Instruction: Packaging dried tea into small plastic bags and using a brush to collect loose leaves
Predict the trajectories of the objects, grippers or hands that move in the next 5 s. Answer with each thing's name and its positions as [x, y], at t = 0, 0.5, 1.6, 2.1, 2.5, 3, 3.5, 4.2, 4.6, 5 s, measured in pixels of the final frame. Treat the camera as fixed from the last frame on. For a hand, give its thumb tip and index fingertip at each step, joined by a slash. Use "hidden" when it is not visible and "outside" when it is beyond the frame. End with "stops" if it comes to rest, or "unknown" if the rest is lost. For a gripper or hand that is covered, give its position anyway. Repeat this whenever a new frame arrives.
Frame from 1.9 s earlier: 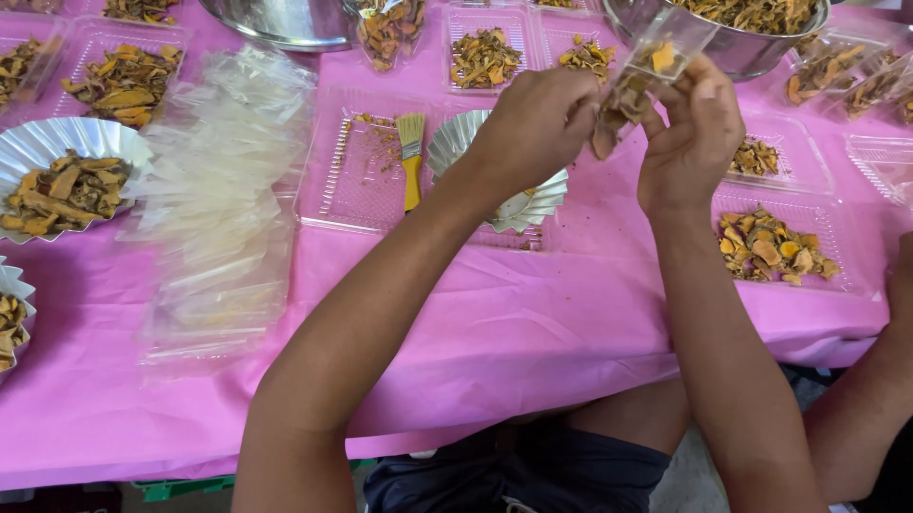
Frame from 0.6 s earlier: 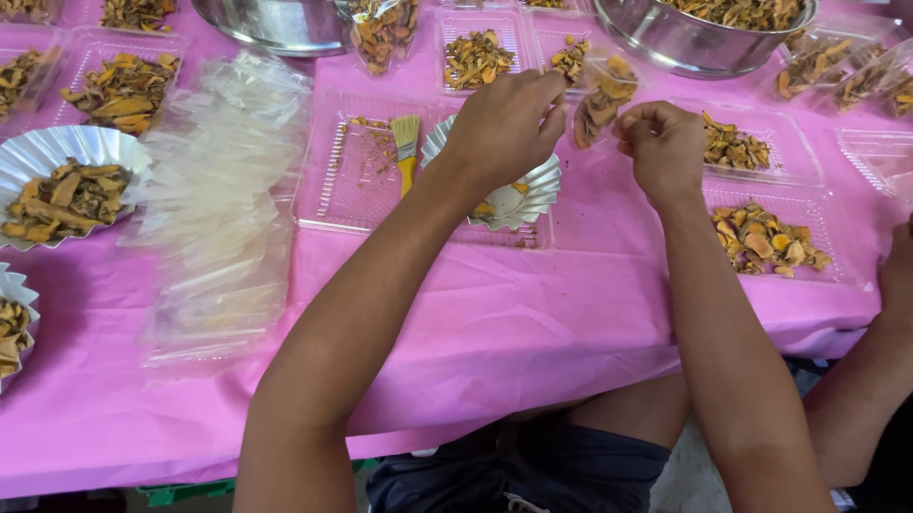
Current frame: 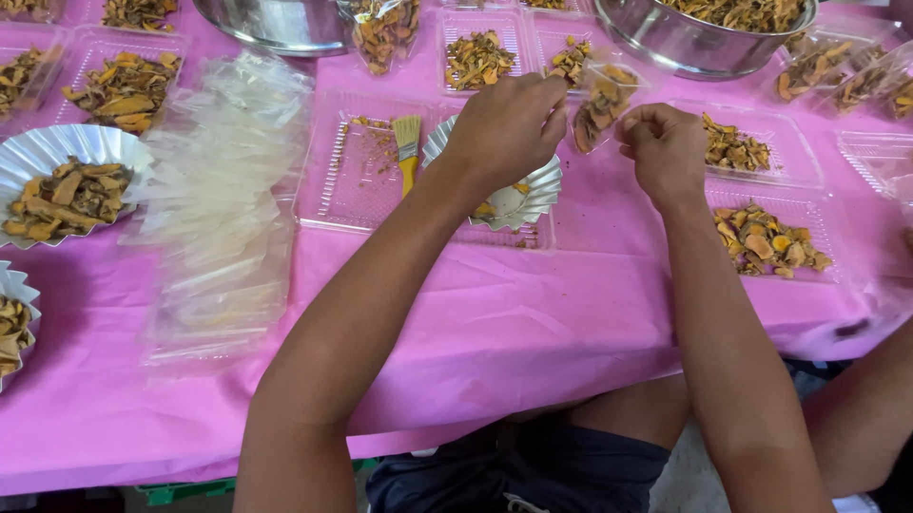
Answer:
small clear zip bag of dried tea: [602, 103] [617, 94] [627, 92] [624, 98] [643, 96] [613, 119] [603, 120] [608, 121] [595, 126] [590, 126]
pinch of dried tea slices: hidden hidden hidden hidden hidden hidden hidden hidden [551, 66] [583, 57]
left hand: [551, 109]/[540, 123] [556, 113]/[543, 124] [613, 130]/[632, 69] [596, 87]/[612, 78] [623, 119]/[645, 82] [628, 96]/[622, 134] [469, 200]/[483, 178] [480, 141]/[490, 160] [563, 57]/[561, 52] [599, 57]/[593, 50]
right hand: [632, 123]/[620, 125] [645, 115]/[631, 116] [637, 96]/[635, 106] [579, 116]/[703, 28] [622, 92]/[707, 37] [570, 122]/[651, 48] [547, 143]/[644, 47] [564, 131]/[641, 56] [553, 141]/[624, 61] [554, 131]/[617, 62]

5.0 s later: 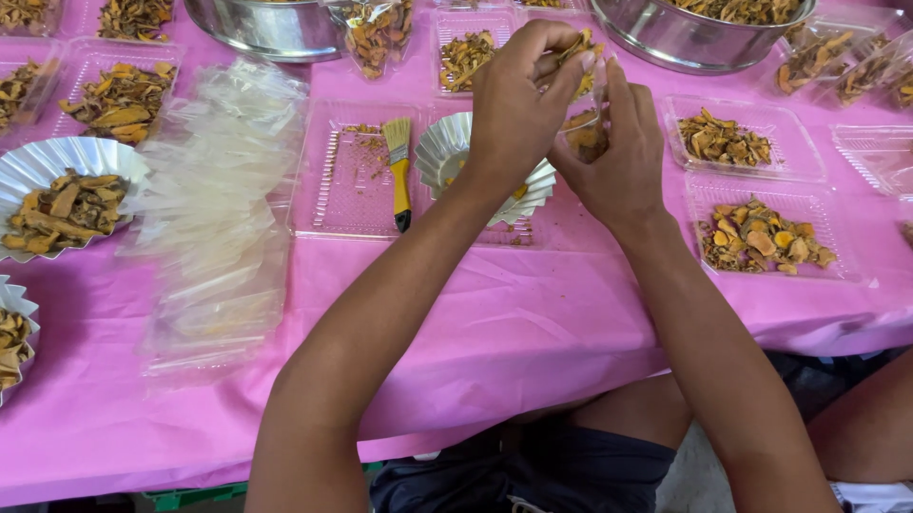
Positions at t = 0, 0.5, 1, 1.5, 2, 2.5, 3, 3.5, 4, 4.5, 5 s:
small clear zip bag of dried tea: [583, 125] [591, 124] [603, 116] [599, 118] [595, 119] [578, 124] [569, 134] [573, 132] [579, 128] [581, 126] [574, 130]
left hand: [589, 57]/[583, 49] [595, 73]/[587, 66] [556, 60]/[541, 87] [507, 179]/[510, 159] [517, 132]/[486, 144] [560, 91]/[561, 101] [544, 128]/[546, 115] [540, 100]/[503, 95] [469, 168]/[472, 176] [458, 178]/[474, 172] [561, 90]/[547, 94]
right hand: [548, 131]/[609, 60] [558, 127]/[621, 57] [554, 121]/[640, 48] [556, 127]/[636, 53] [553, 128]/[632, 54] [532, 143]/[611, 58] [526, 153]/[589, 70] [530, 148]/[590, 73] [539, 141]/[602, 69] stops

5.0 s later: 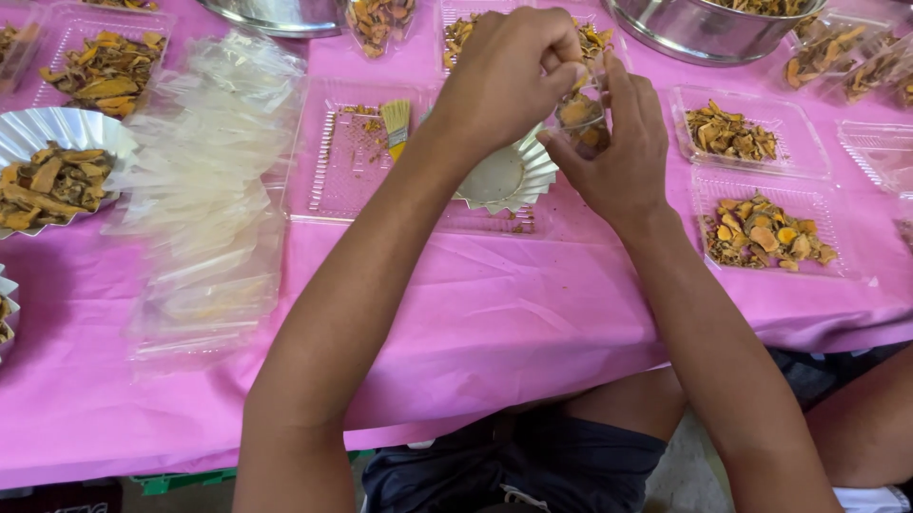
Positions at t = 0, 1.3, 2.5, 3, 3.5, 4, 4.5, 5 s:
small clear zip bag of dried tea: [582, 118] [587, 116] [584, 118] [583, 117] [622, 101] [680, 85] [651, 211] [658, 226]
left hand: [572, 76]/[559, 79] [469, 148]/[483, 138] [462, 139]/[476, 132] [476, 119]/[474, 118] [537, 68]/[544, 80] [486, 141]/[484, 124] [623, 212]/[643, 167] [658, 213]/[650, 211]
right hand: [543, 132]/[609, 54] [545, 130]/[621, 54] [543, 132]/[614, 57] [544, 133]/[615, 56] [603, 96]/[661, 44] [655, 83]/[738, 25] [614, 217]/[714, 167] [598, 230]/[691, 186]

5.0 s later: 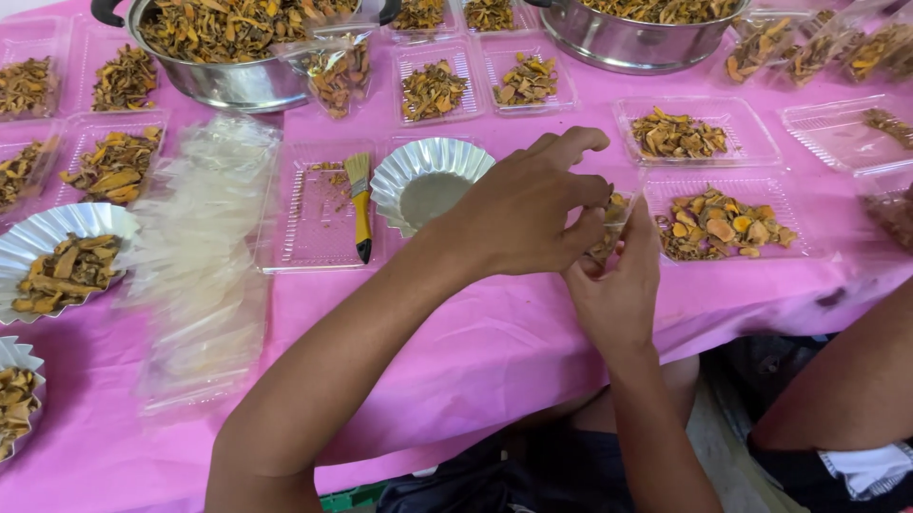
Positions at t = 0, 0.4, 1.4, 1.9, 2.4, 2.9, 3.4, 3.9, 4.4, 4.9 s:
small clear zip bag of dried tea: [605, 232] [608, 232] [606, 236] [606, 240] [603, 242] [592, 227] [608, 278] [617, 299] [616, 319] [623, 304]
left hand: [594, 221]/[591, 220] [603, 211]/[602, 215] [617, 204]/[593, 224] [612, 215]/[584, 237] [618, 222]/[587, 231] [569, 204]/[576, 186] [591, 224]/[597, 217] [605, 266]/[600, 274] [600, 279]/[591, 278] [608, 265]/[597, 269]
right hand: [558, 243]/[634, 191] [553, 240]/[635, 189] [551, 239]/[632, 188] [552, 238]/[633, 189] [552, 242]/[633, 187] [575, 248]/[622, 200] [604, 262]/[614, 226] [635, 273]/[635, 252] [646, 288]/[646, 274] [611, 324]/[615, 283]

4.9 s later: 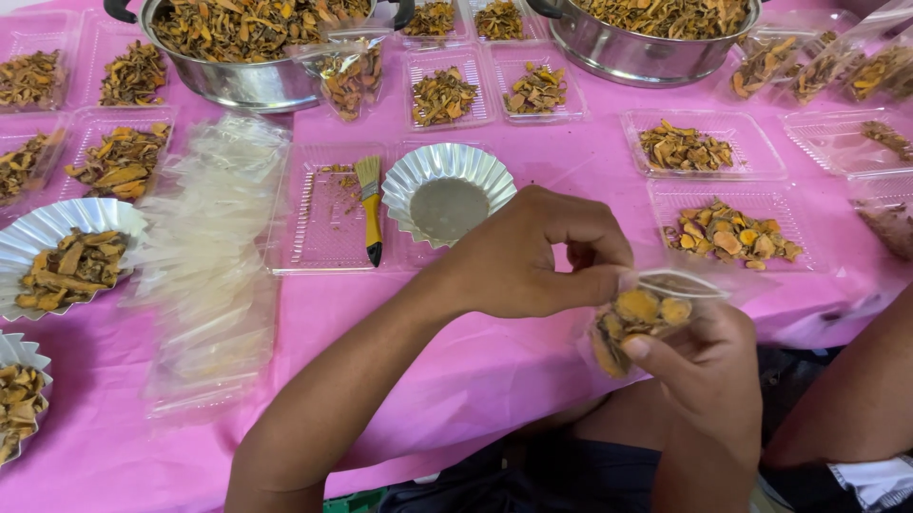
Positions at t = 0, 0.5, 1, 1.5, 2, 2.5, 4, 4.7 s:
small clear zip bag of dried tea: [642, 319] [629, 335] [638, 333] [633, 347] [634, 350] [632, 352] [622, 372] [614, 370]
left hand: [633, 281]/[621, 284] [617, 302]/[598, 296] [600, 283]/[649, 272] [592, 312]/[624, 299] [608, 365]/[610, 326] [617, 371]/[610, 338] [619, 361]/[627, 358] [620, 335]/[638, 336]
right hand: [627, 339]/[630, 297] [609, 353]/[611, 302] [610, 356]/[612, 330] [608, 371]/[613, 321] [602, 365]/[614, 307] [597, 367]/[604, 319] [611, 362]/[608, 354] [609, 349]/[614, 357]

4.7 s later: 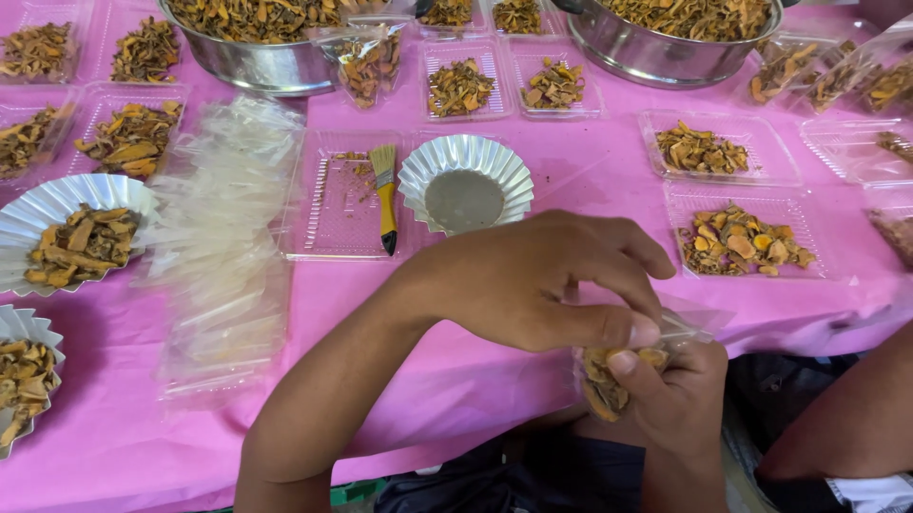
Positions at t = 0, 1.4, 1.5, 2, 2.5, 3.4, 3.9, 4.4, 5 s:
small clear zip bag of dried tea: [628, 368] [622, 368] [621, 365] [610, 377] [605, 373] [610, 376] [617, 369] [629, 365] [623, 365]
left hand: [643, 331]/[658, 334] [625, 320]/[605, 323] [628, 319]/[601, 320] [600, 328]/[607, 331] [598, 325]/[579, 321] [606, 340]/[601, 327] [617, 337]/[580, 320] [586, 334]/[578, 321] [604, 330]/[591, 323]
right hand: [621, 347]/[623, 356] [653, 321]/[654, 307] [649, 319]/[652, 306] [643, 346]/[644, 316] [637, 333]/[631, 311] [653, 335]/[652, 324] [685, 362]/[663, 339] [708, 361]/[693, 355] [658, 332]/[656, 324]

